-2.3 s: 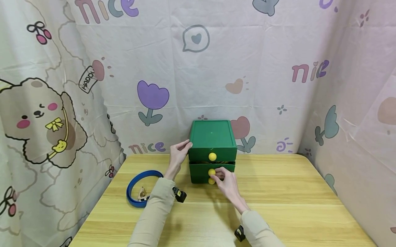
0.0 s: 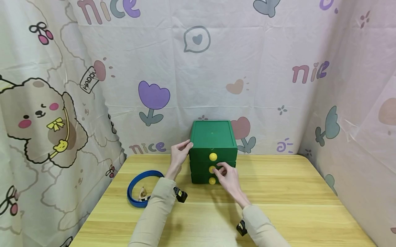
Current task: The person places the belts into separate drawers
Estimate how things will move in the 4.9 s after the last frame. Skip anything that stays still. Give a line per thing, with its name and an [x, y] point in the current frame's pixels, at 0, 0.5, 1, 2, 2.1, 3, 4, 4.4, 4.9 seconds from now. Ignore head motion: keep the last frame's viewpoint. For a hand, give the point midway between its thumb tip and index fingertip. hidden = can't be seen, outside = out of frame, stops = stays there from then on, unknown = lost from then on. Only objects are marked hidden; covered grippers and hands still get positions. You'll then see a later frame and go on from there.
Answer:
left hand: [188, 142] [186, 142] [178, 149] [206, 182] [208, 183] [209, 182] [210, 186] [209, 189] [211, 192]
right hand: [210, 169] [218, 156] [232, 139] [231, 141] stops

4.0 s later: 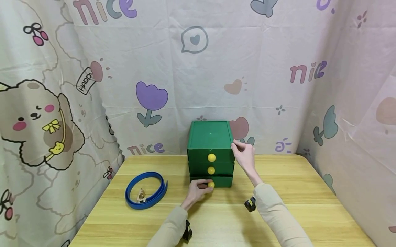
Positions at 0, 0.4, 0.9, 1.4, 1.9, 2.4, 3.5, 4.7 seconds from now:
green bottom drawer with yellow knob: [212, 182] [212, 183] [212, 186] [212, 188] [212, 190] [213, 192] [212, 196] [212, 201]
left hand: [209, 187] [208, 190] [210, 193] [210, 196] [210, 200] [210, 204] [210, 210] [210, 217]

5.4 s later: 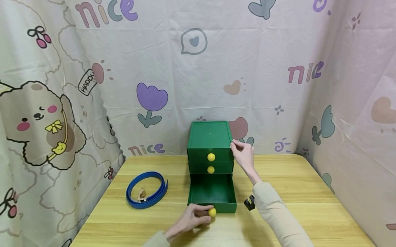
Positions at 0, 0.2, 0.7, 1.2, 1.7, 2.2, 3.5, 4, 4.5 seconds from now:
coiled blue belt with metal buckle: [147, 190] [147, 190] [147, 190] [147, 190] [147, 190] [147, 190] [153, 186] [156, 184] [156, 182]
left hand: [209, 216] [207, 215] [190, 201] [162, 187] [157, 189] [160, 190] [163, 192] [162, 190] [162, 187]

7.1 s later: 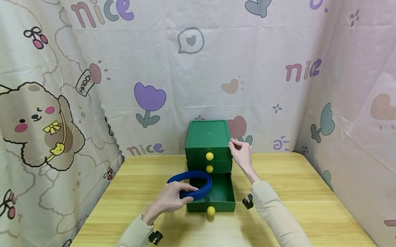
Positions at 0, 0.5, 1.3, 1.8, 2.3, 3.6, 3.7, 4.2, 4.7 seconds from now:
coiled blue belt with metal buckle: [190, 185] [201, 187] [207, 190] [211, 188] stops
left hand: [192, 198] [203, 201] [209, 204] [214, 200] [215, 198] [212, 195] [212, 195] [212, 198] [212, 200]

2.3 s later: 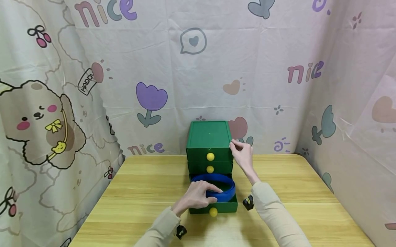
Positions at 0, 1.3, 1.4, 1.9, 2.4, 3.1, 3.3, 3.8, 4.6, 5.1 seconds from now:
left hand: [216, 199] [212, 196] [212, 196] [213, 198] [212, 201] [213, 198] [213, 197] [212, 194] [209, 199] [208, 210]

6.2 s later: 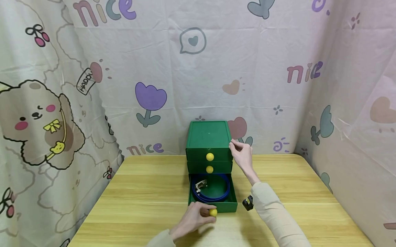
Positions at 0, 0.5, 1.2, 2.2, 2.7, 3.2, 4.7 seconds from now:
green bottom drawer with yellow knob: [213, 204] [213, 203] [212, 202] [212, 197] [211, 194] [211, 191] [210, 184]
left hand: [213, 217] [213, 216] [212, 213] [210, 206] [210, 204] [209, 199] [209, 190]

